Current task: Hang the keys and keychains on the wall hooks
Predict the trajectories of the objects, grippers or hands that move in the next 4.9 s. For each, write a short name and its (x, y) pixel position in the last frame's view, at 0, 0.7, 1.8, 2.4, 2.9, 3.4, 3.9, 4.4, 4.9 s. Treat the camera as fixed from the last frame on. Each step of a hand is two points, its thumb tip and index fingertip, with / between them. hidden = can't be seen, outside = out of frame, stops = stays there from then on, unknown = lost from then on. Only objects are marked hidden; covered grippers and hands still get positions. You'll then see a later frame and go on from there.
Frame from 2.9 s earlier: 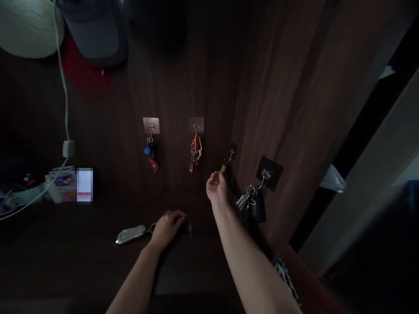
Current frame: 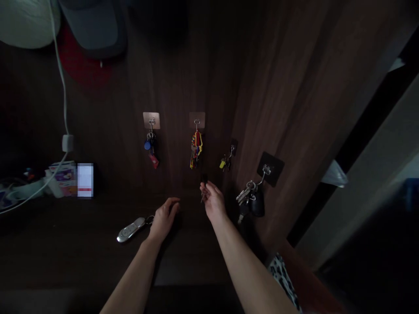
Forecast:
small dark key on a ring: (204, 187) (216, 170) stops
small bunch of dark keys: hidden hidden hidden (162, 215) (162, 215) (167, 213) (171, 212) stops
left hand: (178, 204)/(180, 201) (179, 206)/(181, 204) (179, 205)/(181, 206) (143, 194)/(144, 190) (153, 207)/(156, 207) (165, 208)/(165, 210) (169, 206)/(170, 207) stops
right hand: (206, 184)/(208, 182) (220, 163)/(221, 161) (220, 178)/(223, 176) (206, 194)/(208, 192) (188, 199)/(188, 198) (182, 204)/(178, 203) (174, 207)/(173, 211) (174, 209)/(175, 211) (175, 207)/(176, 208)

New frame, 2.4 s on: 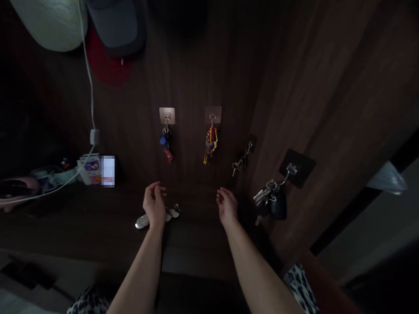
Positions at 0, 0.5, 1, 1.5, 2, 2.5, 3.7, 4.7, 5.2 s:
small bunch of dark keys: (177, 208) (177, 208) (181, 207) (185, 206) (184, 203) (185, 203) (238, 154) stops
left hand: (158, 186)/(160, 183) (168, 199)/(170, 200) (179, 202)/(179, 203) (183, 200)/(183, 201) (183, 200)/(183, 200) (182, 199)/(183, 198) (184, 201)/(184, 204) stops
right hand: (220, 190)/(222, 189) (201, 194)/(201, 194) (195, 198)/(191, 198) (188, 201)/(187, 205) (187, 203)/(188, 205) (189, 201)/(190, 202) (238, 153)/(239, 154) (237, 160)/(238, 156) (234, 156)/(235, 157)

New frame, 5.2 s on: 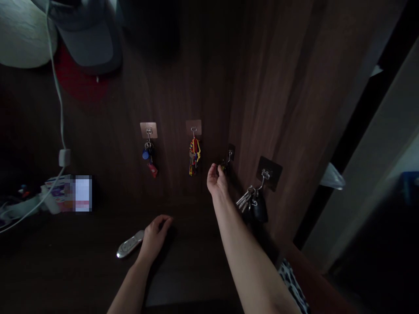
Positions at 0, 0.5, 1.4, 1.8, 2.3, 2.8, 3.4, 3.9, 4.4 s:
black key with silver ring: hidden hidden hidden hidden hidden hidden hidden (179, 226) (173, 219)
left hand: (172, 219)/(173, 222) (172, 219)/(173, 222) (172, 220)/(173, 223) (172, 220)/(174, 223) (173, 220)/(174, 224) (170, 221)/(173, 220) (171, 228)/(176, 223) (177, 227)/(180, 224) (168, 215)/(168, 216)
right hand: (217, 165)/(218, 167) (221, 159)/(221, 160) (216, 182)/(218, 187) (192, 203)/(196, 204) (212, 212)/(212, 209) (183, 228)/(177, 232) (195, 213)/(190, 214) (182, 224)/(181, 224) (184, 210)/(182, 217)

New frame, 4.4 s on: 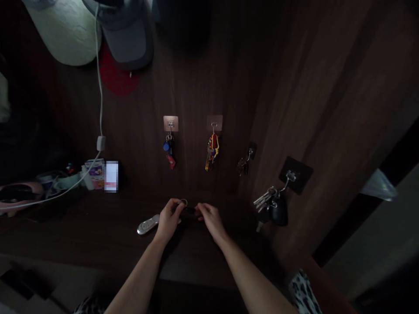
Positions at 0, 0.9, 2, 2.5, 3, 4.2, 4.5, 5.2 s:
black key with silver ring: (188, 208) (191, 208) (217, 150) (215, 138) (216, 143) (212, 151) stops
left hand: (183, 204)/(183, 205) (192, 210)/(188, 213) (188, 210)/(190, 210) (188, 211)/(191, 211) (188, 211)/(191, 211) (146, 199)/(151, 197) (135, 203)/(142, 201) (172, 212)/(172, 217)
right hand: (198, 202)/(196, 208) (193, 205)/(192, 205) (221, 145)/(220, 146) (217, 137)/(216, 137) (216, 143)/(215, 141) (199, 211)/(194, 211) (178, 235)/(170, 222) (192, 221)/(188, 217)

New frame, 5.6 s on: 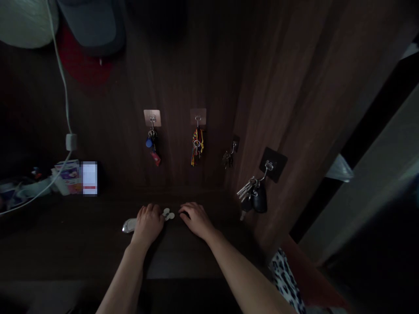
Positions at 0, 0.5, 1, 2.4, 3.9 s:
silver oblong keychain with keys: (131, 225) (170, 217) (174, 218) (220, 166) (221, 165)
left hand: (159, 215)/(160, 215) (168, 209)/(168, 208) (175, 209)/(173, 211) (221, 154)/(219, 151) (177, 213)/(180, 213)
right hand: (181, 215)/(177, 214) (180, 211)/(176, 206) (177, 211)/(175, 211) (210, 218)/(204, 215) (209, 216)/(203, 214)

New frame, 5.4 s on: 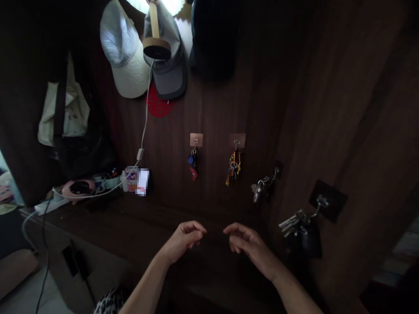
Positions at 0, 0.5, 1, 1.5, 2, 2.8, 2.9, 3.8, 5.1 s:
key bunch with blue fob and red tag: (193, 163) (193, 163) (193, 163) (193, 163) (195, 159) (189, 156) (189, 153) (183, 212) hidden
key bunch with red tag and yellow cord: (234, 166) (234, 166) (234, 166) (234, 166) (234, 166) (234, 166) (234, 166) (234, 166) (231, 152)
left hand: (204, 232)/(206, 233) (198, 210)/(195, 189) (196, 211)/(192, 190) (203, 195)/(204, 194) (201, 156)/(194, 152) (199, 151)/(196, 150) (200, 152)/(197, 150) (205, 207)/(205, 193) (238, 151)/(238, 156)
right hand: (229, 236)/(224, 233) (245, 215)/(246, 192) (248, 213)/(250, 192) (219, 223)/(216, 222) (225, 227)/(219, 227) (202, 140)/(195, 142) (198, 135)/(191, 141) (245, 173)/(244, 170) (253, 147)/(238, 148)

